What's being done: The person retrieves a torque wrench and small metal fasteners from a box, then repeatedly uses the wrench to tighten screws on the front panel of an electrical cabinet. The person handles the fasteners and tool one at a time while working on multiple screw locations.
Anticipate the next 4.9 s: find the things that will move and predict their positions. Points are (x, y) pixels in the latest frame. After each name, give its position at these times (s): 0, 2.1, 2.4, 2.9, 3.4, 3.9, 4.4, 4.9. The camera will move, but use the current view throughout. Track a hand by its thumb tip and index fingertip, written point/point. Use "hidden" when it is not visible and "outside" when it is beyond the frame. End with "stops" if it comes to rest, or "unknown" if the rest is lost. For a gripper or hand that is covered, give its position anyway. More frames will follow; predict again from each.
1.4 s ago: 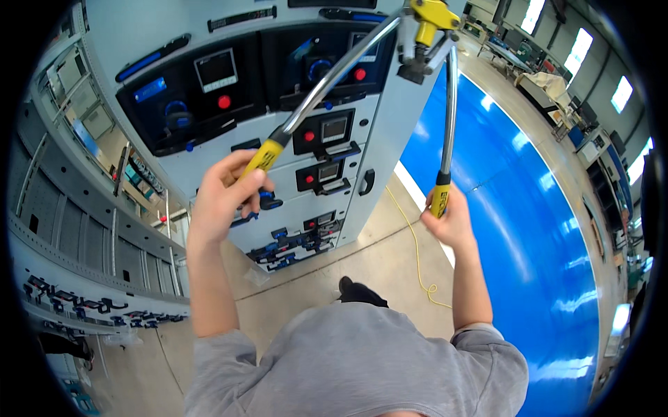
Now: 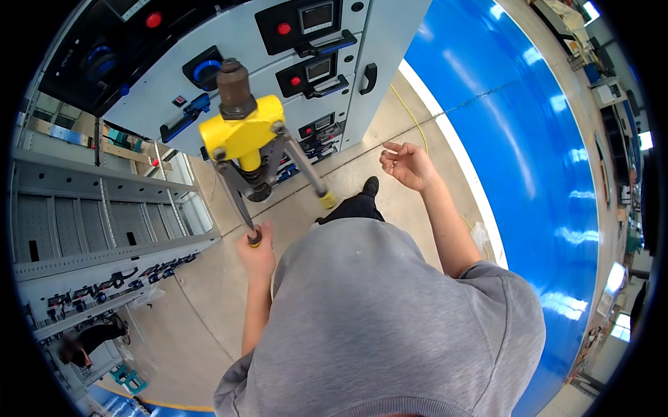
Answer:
yellow long-handled rivet tool: (246, 141) (349, 170) (351, 171) (354, 169) (326, 140) (294, 116) (261, 25) (266, 4)
small silver rivet: hidden (393, 116) (394, 116) (397, 117) (354, 56) (276, 31) outside outside
left hand: (268, 220)/(266, 243) (297, 242)/(293, 250) (297, 243)/(292, 250) (296, 242)/(291, 250) (290, 226)/(286, 240) (193, 211)/(189, 223) (216, 179)/(215, 196) (223, 162)/(219, 188)
right hand: (399, 156)/(386, 146) (413, 82)/(362, 82) (415, 81)/(364, 84) (407, 86)/(360, 95) (350, 182)/(335, 148) (441, 116)/(452, 116) (403, 121)/(415, 125) (426, 102)/(430, 105)

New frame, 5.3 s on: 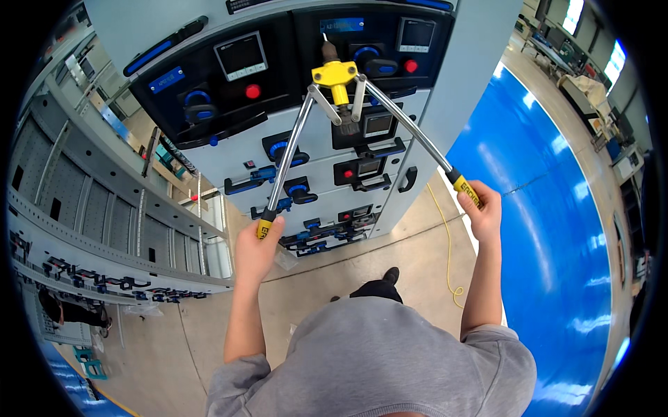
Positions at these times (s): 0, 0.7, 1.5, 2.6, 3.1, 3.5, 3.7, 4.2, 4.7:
yellow long-handled rivet tool: (338, 88) (338, 83) (345, 69) (338, 79) (336, 70) (329, 54) (329, 39) (313, 22) (313, 27)
small silver rivet: (325, 38) (324, 35) (330, 23) (325, 31) (327, 25) hidden hidden hidden hidden
left hand: (281, 219)/(274, 239) (281, 223)/(273, 245) (278, 220)/(267, 247) (271, 232)/(262, 253) (241, 238)/(233, 238) (189, 225)/(177, 211) (147, 190)/(134, 167) (58, 136)/(78, 136) (46, 177)/(59, 188)
right hand: (458, 193)/(460, 192) (468, 191)/(469, 190) (487, 187)/(486, 188) (479, 194)/(480, 197) (499, 186)/(500, 195) (553, 186)/(543, 149) (573, 137)/(561, 119) (581, 79)/(579, 91) (569, 77)/(569, 86)

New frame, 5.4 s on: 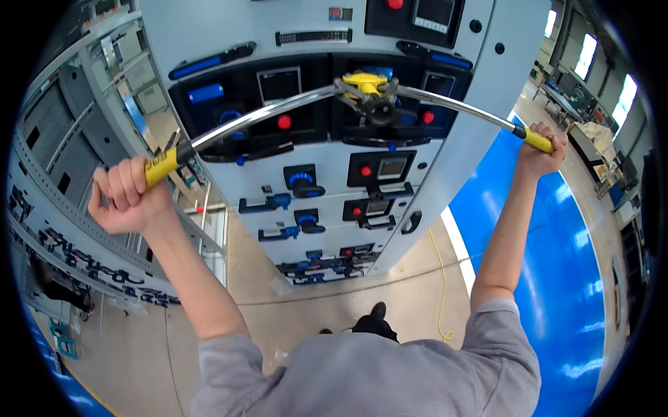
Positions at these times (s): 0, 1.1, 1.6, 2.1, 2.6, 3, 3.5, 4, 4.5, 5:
yellow long-handled rivet tool: (367, 90) (353, 89) (351, 74) (356, 106) (410, 98) (499, 119) (443, 161) (426, 272) (364, 304) (358, 305)
left hand: (89, 179)/(104, 193) (400, 380)/(395, 347) (106, 178)/(119, 196) outside/(348, 360) (416, 398)/(399, 398) (399, 303)/(396, 285) (242, 217)/(233, 219) (300, 301)/(294, 301) (270, 332)/(263, 330) (261, 338)/(255, 336)
right hand: (555, 134)/(553, 142) (491, 344)/(448, 302) (567, 148)/(557, 159) (519, 335)/(481, 322) (419, 325)/(393, 303) (414, 294)/(424, 277) (514, 227)/(519, 224) (403, 316)/(404, 314) (407, 296)/(401, 291) (378, 270)/(372, 252)

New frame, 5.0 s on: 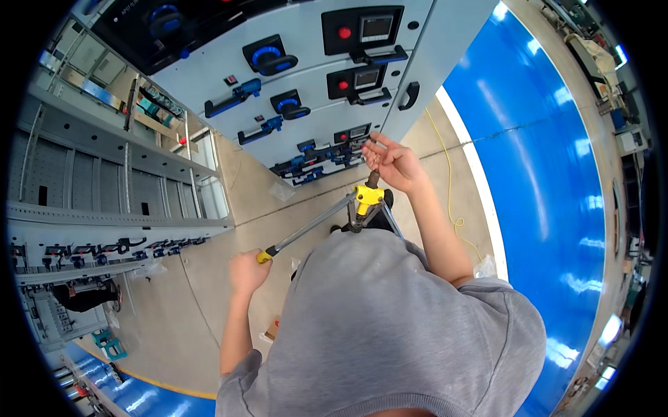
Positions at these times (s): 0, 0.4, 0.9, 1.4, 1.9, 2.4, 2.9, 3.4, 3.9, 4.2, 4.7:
yellow long-handled rivet tool: (366, 200) (365, 200) (368, 200) (368, 198) (367, 201) (367, 203) (368, 204) (374, 195) (365, 178) (327, 140) (283, 138)
small silver rivet: (376, 156) (377, 163) (380, 165) (382, 167) (381, 161) (380, 166) (382, 166) (384, 169) (369, 143) (317, 86) (256, 98)
left hand: (268, 260)/(262, 259) (267, 259)/(262, 260) (266, 255)/(261, 255) (266, 257)/(260, 257) (263, 259)/(258, 259) (261, 258)/(255, 260) (262, 259)/(256, 260) (255, 239)/(248, 245) (250, 231)/(244, 239) (269, 233)/(265, 237) (271, 241)/(270, 251)
right hand: (383, 155)/(373, 135) (382, 158)/(376, 142) (393, 169)/(384, 159) (399, 155)/(383, 150) (392, 141)/(373, 138) (382, 148)/(363, 148) (390, 170)/(363, 170) (414, 190)/(425, 196) (430, 167)/(445, 173) (387, 170)/(401, 176) (385, 168)/(398, 170)

